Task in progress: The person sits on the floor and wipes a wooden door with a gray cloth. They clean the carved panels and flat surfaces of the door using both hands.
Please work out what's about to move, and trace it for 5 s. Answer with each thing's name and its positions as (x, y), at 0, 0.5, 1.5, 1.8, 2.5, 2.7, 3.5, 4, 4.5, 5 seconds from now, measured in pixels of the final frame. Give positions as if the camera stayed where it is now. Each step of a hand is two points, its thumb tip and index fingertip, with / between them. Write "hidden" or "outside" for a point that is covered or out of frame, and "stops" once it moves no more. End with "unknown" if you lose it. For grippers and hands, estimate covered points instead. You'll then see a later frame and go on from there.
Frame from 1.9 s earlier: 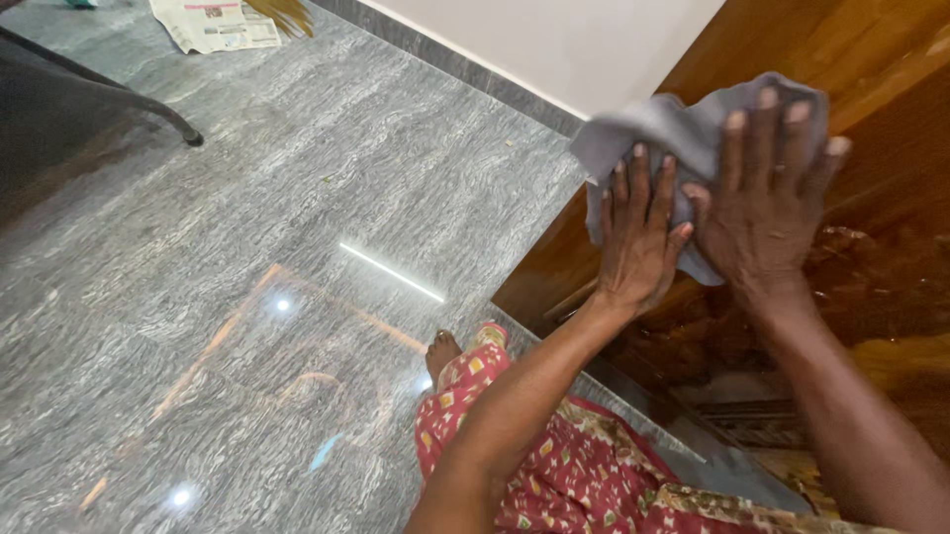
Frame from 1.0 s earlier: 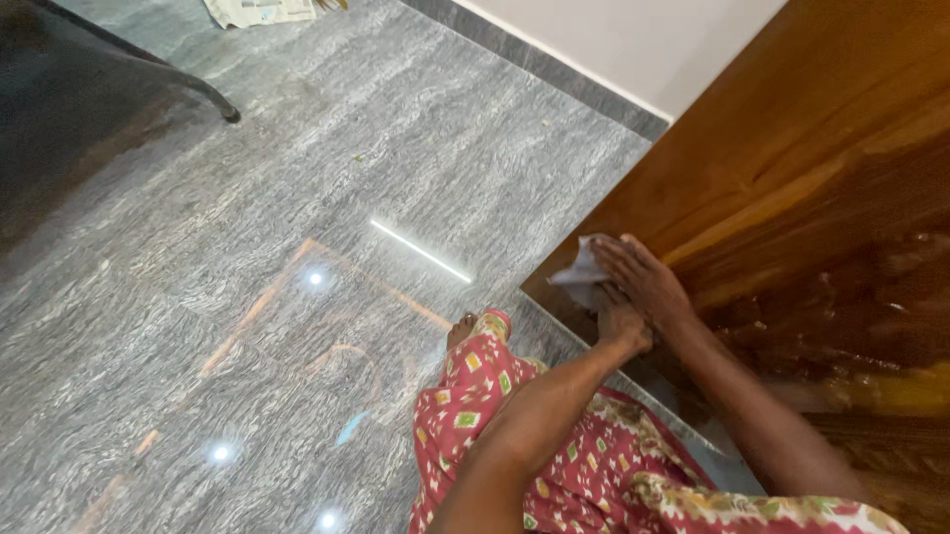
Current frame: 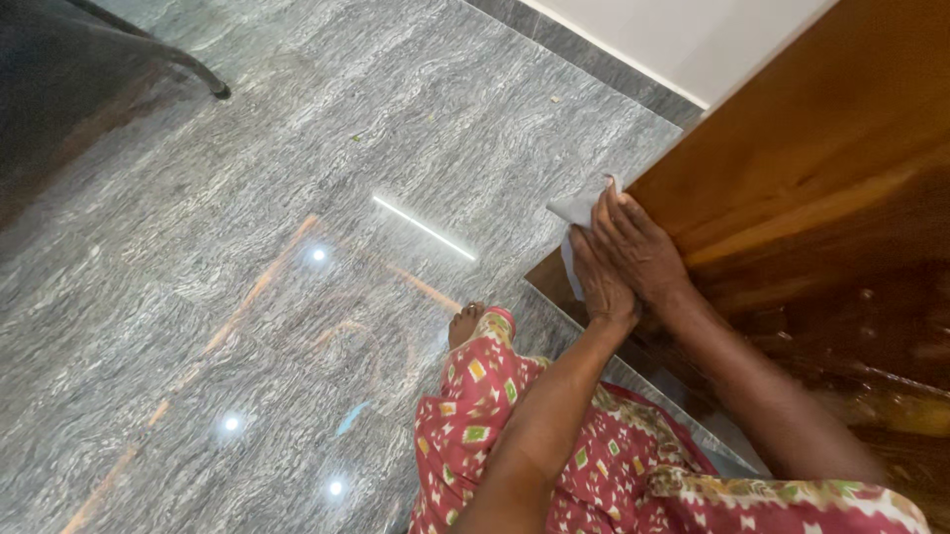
gray cloth: (585, 223) (554, 249) (756, 196) (672, 251) (628, 270) (686, 250) (612, 291) (650, 261) (698, 195) (745, 174)
left hand: (632, 241)/(583, 215) (614, 285)/(579, 258) (753, 285)/(763, 221) (684, 303)/(691, 256) (635, 327)/(642, 283) (675, 304)/(681, 266) (649, 330)/(630, 291) (664, 307)/(665, 270) (701, 252)/(715, 219) (754, 233)/(769, 187)
right hand: (607, 239)/(601, 202) (587, 279)/(563, 251) (764, 259)/(811, 205) (686, 301)/(718, 257) (658, 326)/(666, 286) (693, 307)/(717, 268) (662, 354)/(653, 308) (649, 331)/(687, 289) (675, 301)/(736, 259) (679, 302)/(748, 258)

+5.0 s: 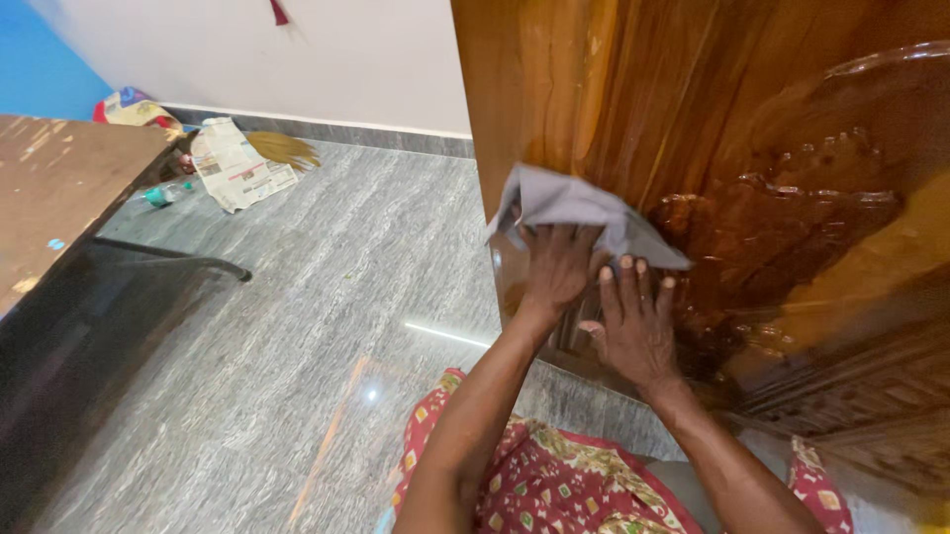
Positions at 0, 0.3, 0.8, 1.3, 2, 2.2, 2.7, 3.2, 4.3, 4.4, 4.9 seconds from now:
gray cloth: (579, 215) (573, 108) (581, 174) (569, 100) (594, 105) (601, 101) (638, 15) (612, 120) (666, 201) (656, 228) (628, 274)
left hand: (609, 252)/(600, 218) (669, 157)/(631, 75) (637, 223)/(632, 161) (619, 143)/(600, 80) (611, 133)/(580, 80) (603, 122)/(579, 74) outside (614, 126)/(572, 75) (674, 230)/(649, 175) (667, 255)/(634, 200) (625, 277)/(602, 237)
right hand: (583, 325)/(608, 272) (577, 325)/(587, 274) (577, 344)/(589, 295) (572, 227)/(617, 134) (591, 203)/(632, 127) (606, 205)/(644, 132) (632, 2)/outside (595, 189)/(660, 88) (652, 230)/(721, 167) (642, 257)/(703, 199) (630, 303)/(672, 261)

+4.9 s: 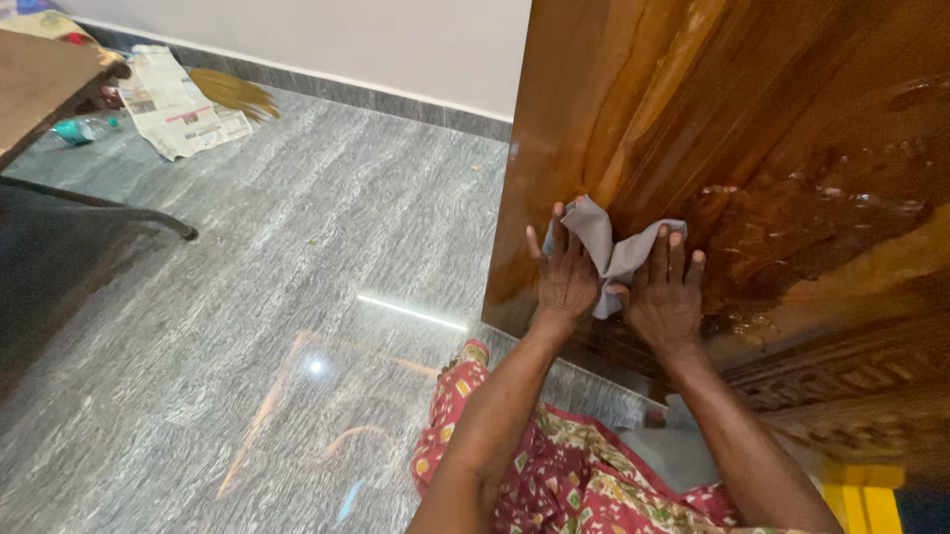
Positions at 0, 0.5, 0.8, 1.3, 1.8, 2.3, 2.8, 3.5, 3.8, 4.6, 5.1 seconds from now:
gray cloth: (609, 255) (605, 233) (592, 266) (568, 308) (604, 261) (662, 225) (738, 241) (740, 239) (742, 231) (809, 275) (869, 282)
left hand: (606, 258)/(587, 217) (603, 250)/(592, 212) (589, 289)/(584, 248) (566, 339)/(560, 296) (597, 275)/(577, 234) (641, 242)/(594, 186) (707, 204)/(714, 187) (748, 203)/(739, 176) (746, 208)/(747, 181) (798, 275)/(753, 203) (852, 307)/(807, 265)
right hand: (608, 284)/(651, 244) (607, 257)/(632, 212) (585, 303)/(607, 268) (572, 343)/(579, 301) (605, 287)/(644, 249) (672, 269)/(777, 229) (782, 296)/(924, 286) (611, 379)/(611, 333) (649, 347)/(665, 265) (832, 309)/(934, 278) (847, 312)/outside

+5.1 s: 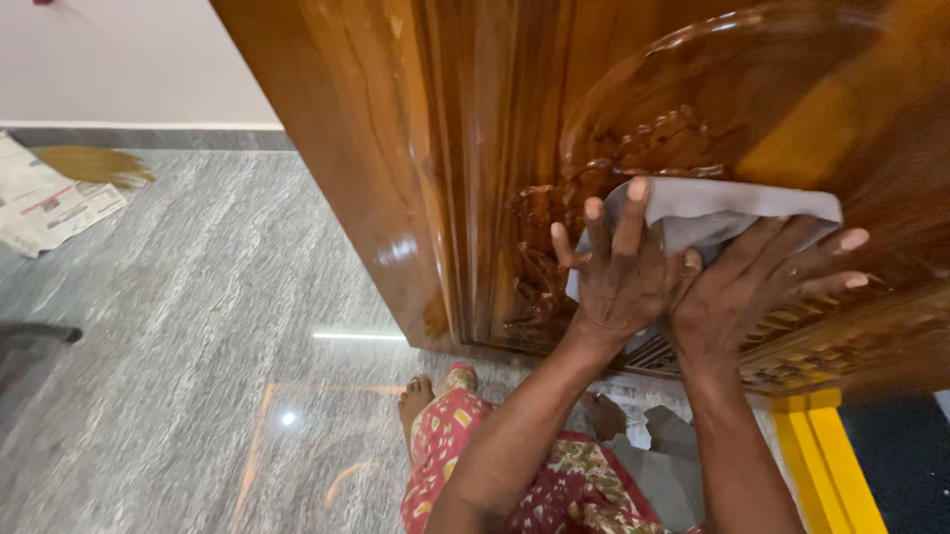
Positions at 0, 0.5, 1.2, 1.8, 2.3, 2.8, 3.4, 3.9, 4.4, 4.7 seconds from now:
gray cloth: (701, 223) (616, 223) (489, 223) (568, 235) (638, 230) (684, 239) (667, 245) (532, 254) (535, 278) (580, 271)
left hand: (689, 250)/(650, 219) (588, 238)/(549, 185) (467, 253)/(424, 209) (590, 245)/(559, 220) (685, 251)/(657, 208) (750, 265)/(742, 226) (694, 269)/(678, 231) (539, 266)/(524, 239) (551, 296)/(531, 262) (601, 305)/(585, 266)
right hand: (694, 254)/(784, 220) (599, 256)/(679, 231) (477, 256)/(479, 230) (595, 263)/(607, 228) (734, 282)/(788, 238) (808, 360)/(914, 324) (683, 285)/(770, 230) (523, 288)/(552, 244) (537, 321)/(551, 278) (589, 310)/(609, 276)

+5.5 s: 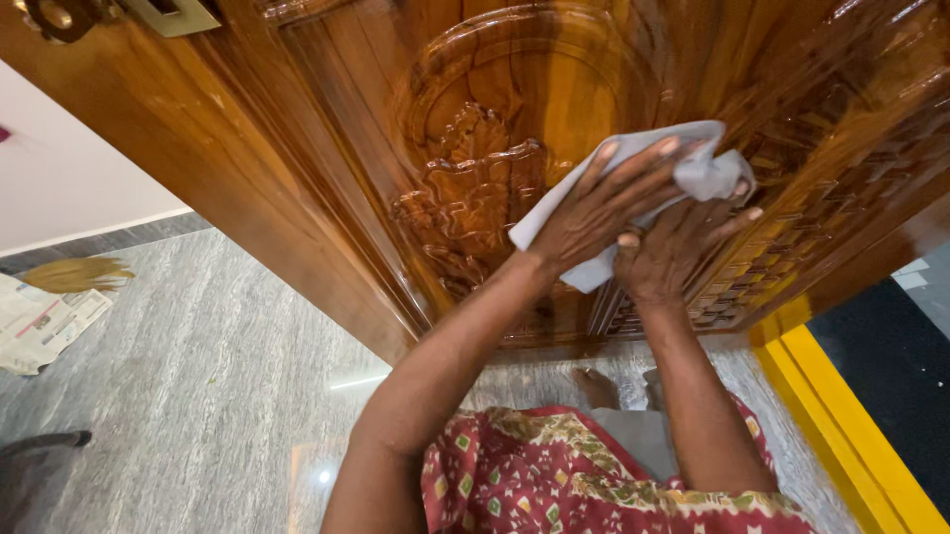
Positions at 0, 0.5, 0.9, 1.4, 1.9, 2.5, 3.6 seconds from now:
gray cloth: (641, 185) (769, 102) (738, 76) (617, 83) (506, 122) (382, 135) (423, 17)
left hand: (655, 227)/(693, 175) (791, 149)/(877, 82) (784, 146)/(849, 17) (644, 122)/outside (517, 159)/(500, 75) (406, 172)/(320, 117) (445, 19)/outside
right hand: (628, 235)/(710, 181) (731, 194)/(831, 152) (671, 144)/(769, 118) (579, 184)/(654, 130) (521, 181)/(595, 106) (371, 159)/(344, 64) outside

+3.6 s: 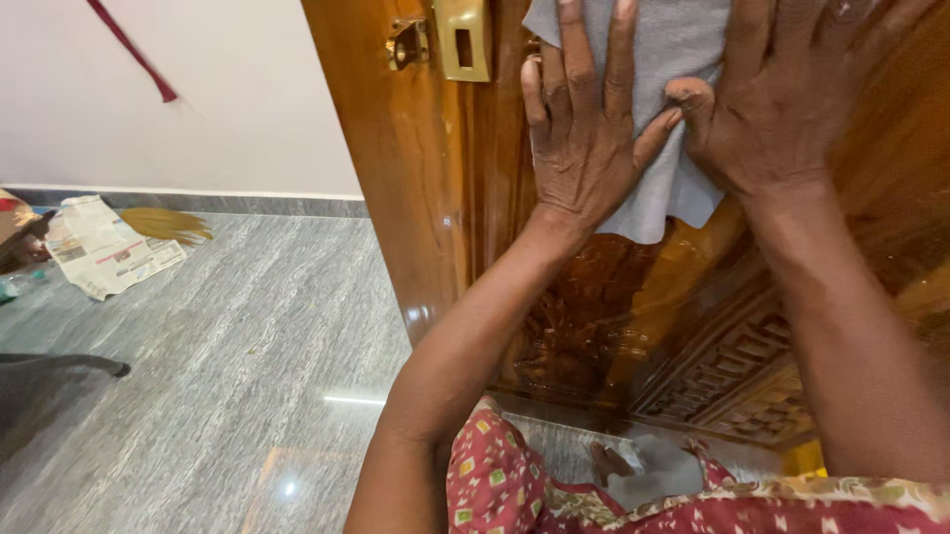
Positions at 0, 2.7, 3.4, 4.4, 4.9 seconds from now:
gray cloth: (663, 96) outside outside hidden hidden
left hand: (682, 103)/(617, 18) outside outside unknown
right hand: (673, 81)/outside outside outside unknown

